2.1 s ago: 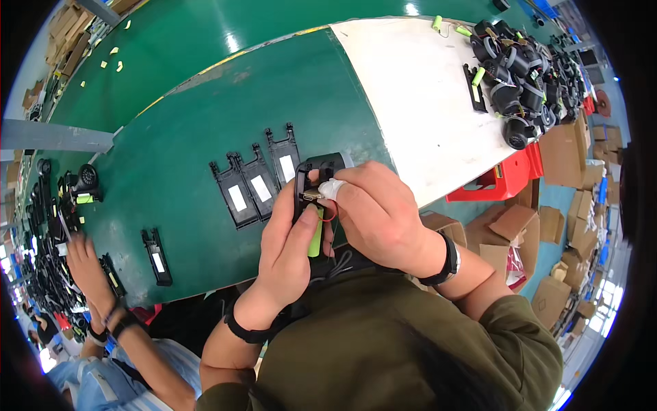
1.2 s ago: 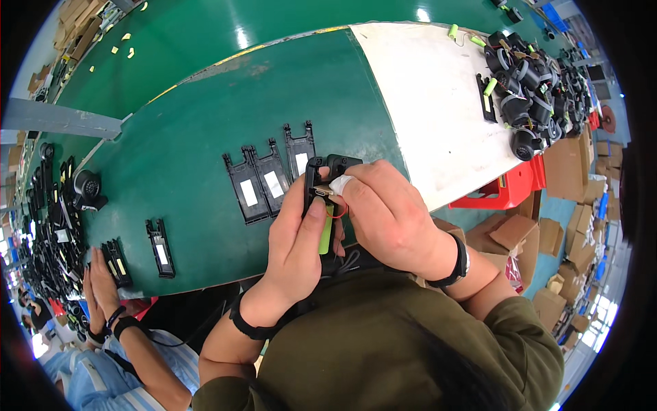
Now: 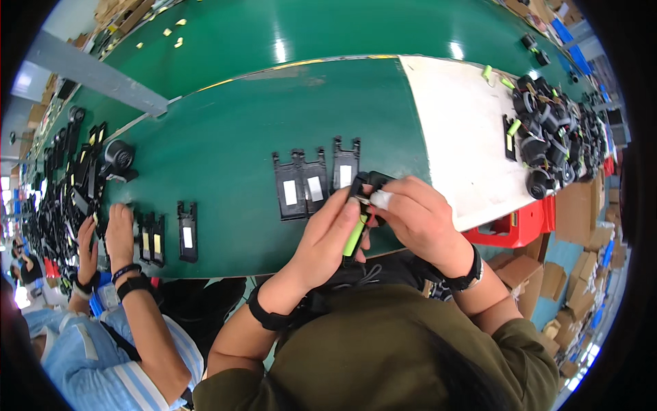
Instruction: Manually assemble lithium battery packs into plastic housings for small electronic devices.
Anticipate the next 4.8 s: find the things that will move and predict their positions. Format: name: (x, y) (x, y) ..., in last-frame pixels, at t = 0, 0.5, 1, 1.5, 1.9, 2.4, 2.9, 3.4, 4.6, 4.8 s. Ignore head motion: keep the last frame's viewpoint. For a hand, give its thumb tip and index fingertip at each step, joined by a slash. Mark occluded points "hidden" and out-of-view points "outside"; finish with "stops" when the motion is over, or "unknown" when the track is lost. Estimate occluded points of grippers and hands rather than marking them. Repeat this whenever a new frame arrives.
black housing with green battery and fan head: (358, 211) (307, 242) (169, 173) (172, 162) (171, 188) stops
black plastic housing with adhesive strip: (509, 139) (509, 139) (509, 139) (509, 139) (509, 139) (509, 139) (509, 139) (412, 144) (359, 198) (336, 193)
black fan head with wired green battery: hidden hidden hidden hidden hidden hidden (534, 126) (487, 127) (467, 99) (467, 99)
left hand: (351, 201)/(369, 189) (308, 208)/(329, 206) (148, 156)/(172, 147) (153, 164)/(172, 147) (191, 191)/(226, 179) (306, 210)/(296, 191) (300, 220)/(300, 198) (366, 230)/(374, 210) (349, 181)/(357, 166) (311, 164)/(349, 163)
right hand: (381, 213)/(379, 200) (420, 196)/(428, 186) (398, 192)/(400, 186) (392, 195)/(393, 188) (393, 198)/(396, 191) (382, 198)/(382, 189) (515, 148)/(522, 144) (416, 177)/(426, 158) (367, 246)/(381, 203) (388, 211)/(397, 179)

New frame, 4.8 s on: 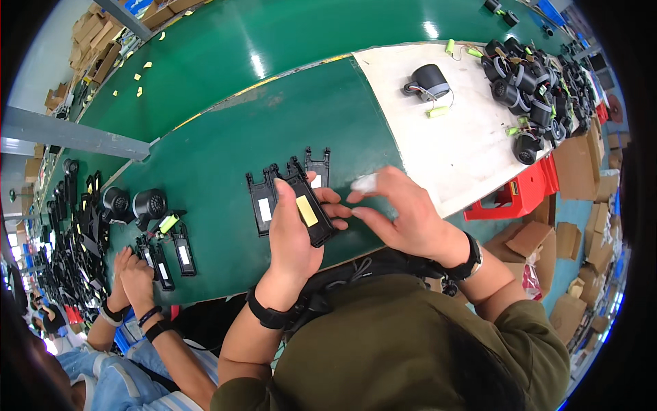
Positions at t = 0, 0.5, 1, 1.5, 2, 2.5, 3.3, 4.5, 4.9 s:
black plastic housing with adhesive strip: (306, 206) (313, 200) (294, 216) (285, 222) (325, 191) (319, 200) (315, 201) (299, 202) (300, 200)
black fan head with wired green battery: (429, 82) (429, 82) (429, 82) (432, 82) (368, 157) (369, 165) hidden (332, 169) (333, 169)
left hand: (275, 184)/(315, 174) (287, 187)/(327, 176) (262, 193)/(305, 185) (252, 200)/(296, 186) (299, 177)/(332, 163) (309, 182)/(330, 174) (321, 192)/(326, 166) (299, 196)/(314, 185) (304, 197)/(318, 187)
right hand: (357, 215)/(358, 183) (330, 228)/(320, 218) (461, 219)/(459, 211) (434, 129)/(434, 123) (339, 206)/(345, 199) (387, 163)/(384, 151) (359, 174)/(365, 160) (318, 178)/(315, 171) (323, 178)/(323, 174)

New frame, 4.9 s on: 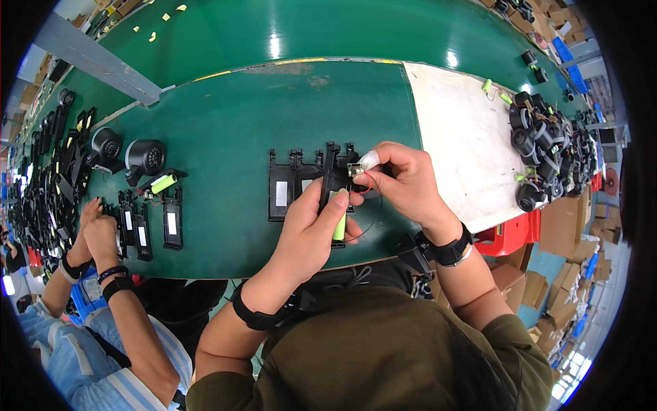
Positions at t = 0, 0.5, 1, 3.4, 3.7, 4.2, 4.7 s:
black plastic housing with adhesive strip: (335, 193) (337, 192) (337, 191) (345, 201) (348, 196) (333, 183) (168, 149)
black fan head with wired green battery: (380, 171) (382, 170) (383, 171) (371, 172) (373, 171) (386, 161) (177, 89)
left hand: (341, 191)/(353, 184) (343, 190)/(355, 186) (346, 192)/(357, 186) (356, 210)/(364, 205) (355, 219)/(340, 187) (339, 166)/(353, 159) (145, 152)/(137, 151)
right hand: (358, 176)/(360, 172) (363, 174)/(365, 172) (362, 176)/(363, 172) (372, 194)/(374, 185) (371, 203)/(375, 187) (402, 164)/(413, 133) (330, 224)/(328, 207)

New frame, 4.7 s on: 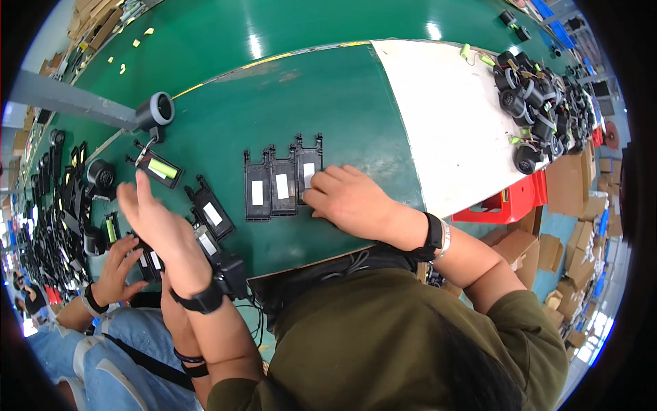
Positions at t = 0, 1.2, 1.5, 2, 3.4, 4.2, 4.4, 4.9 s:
black plastic housing with white strip: (309, 171) (309, 171) (309, 171) (309, 171) (325, 171) (311, 166) (323, 161) (298, 170)
black fan head with wired green battery: hidden (441, 98) (439, 136) (457, 130) (436, 140) (450, 145) stops
left hand: (136, 175)/(130, 175) (331, 219)/(323, 184) (354, 213)/(356, 181) (346, 208)/(338, 181) (329, 176)/(322, 164) (315, 160)/(309, 150) (293, 156)/(276, 139) (329, 167)/(331, 166)
right hand: (322, 215)/(317, 198) (438, 102)/(433, 95) (430, 144)/(427, 130) (394, 130)/(391, 122) (377, 160)/(378, 157) (344, 203)/(345, 196) (351, 201)/(359, 190) (352, 173)/(361, 149)

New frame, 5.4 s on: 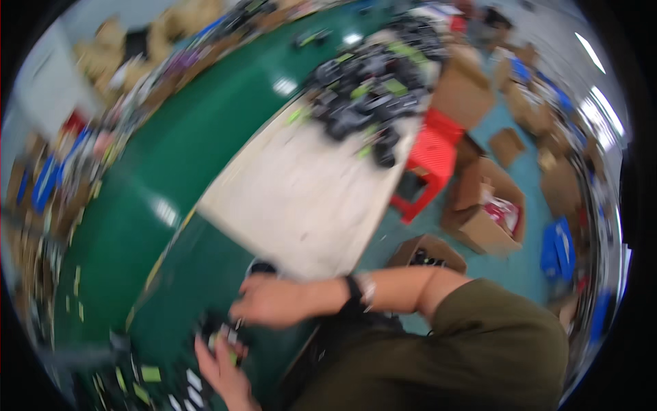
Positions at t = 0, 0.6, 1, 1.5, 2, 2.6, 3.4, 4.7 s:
black plastic housing with white strip: (221, 339) (220, 347) (231, 338) (235, 336) (233, 333) (233, 331) (234, 328) (145, 359)
black fan head with wired green battery: (262, 272) (257, 279) (236, 303) (253, 303) (260, 296) (261, 296) hidden (161, 324)
left hand: (219, 337)/(208, 324) (221, 342)/(230, 333) (226, 332)/(235, 321) (237, 332)/(240, 315) (236, 329)/(245, 317) (240, 327)/(246, 317) (244, 328)/(251, 315) (135, 352)/(138, 342)
right hand: (254, 320)/(252, 313) (249, 314)/(235, 309) (248, 301)/(240, 299) (247, 307)/(240, 304) (248, 304)/(243, 302) (248, 304)/(245, 302) (247, 311)/(245, 310) (248, 333)/(236, 325)

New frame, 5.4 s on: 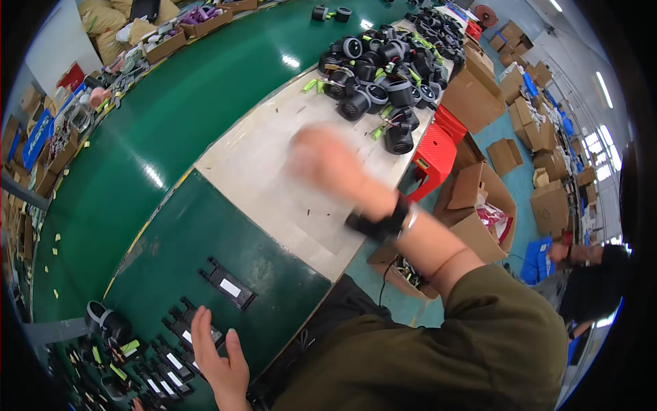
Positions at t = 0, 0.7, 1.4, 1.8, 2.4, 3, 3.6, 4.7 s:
black fan head with wired green battery: hidden (287, 211) (309, 159) (311, 153) (302, 164) (305, 160) (298, 184) (275, 219)
left hand: (228, 334)/(206, 314) (261, 333)/(249, 314) (264, 337)/(255, 320) outside (124, 359)/(126, 360) outside (243, 310)/(248, 297) (260, 314)/(250, 306)
right hand: (297, 171)/(300, 152) (299, 226)/(290, 215) (270, 214)/(269, 194) (275, 236)/(268, 232) (276, 251)/(271, 244) (303, 251)/(290, 243) (286, 276)/(269, 269) (241, 292)/(246, 282)

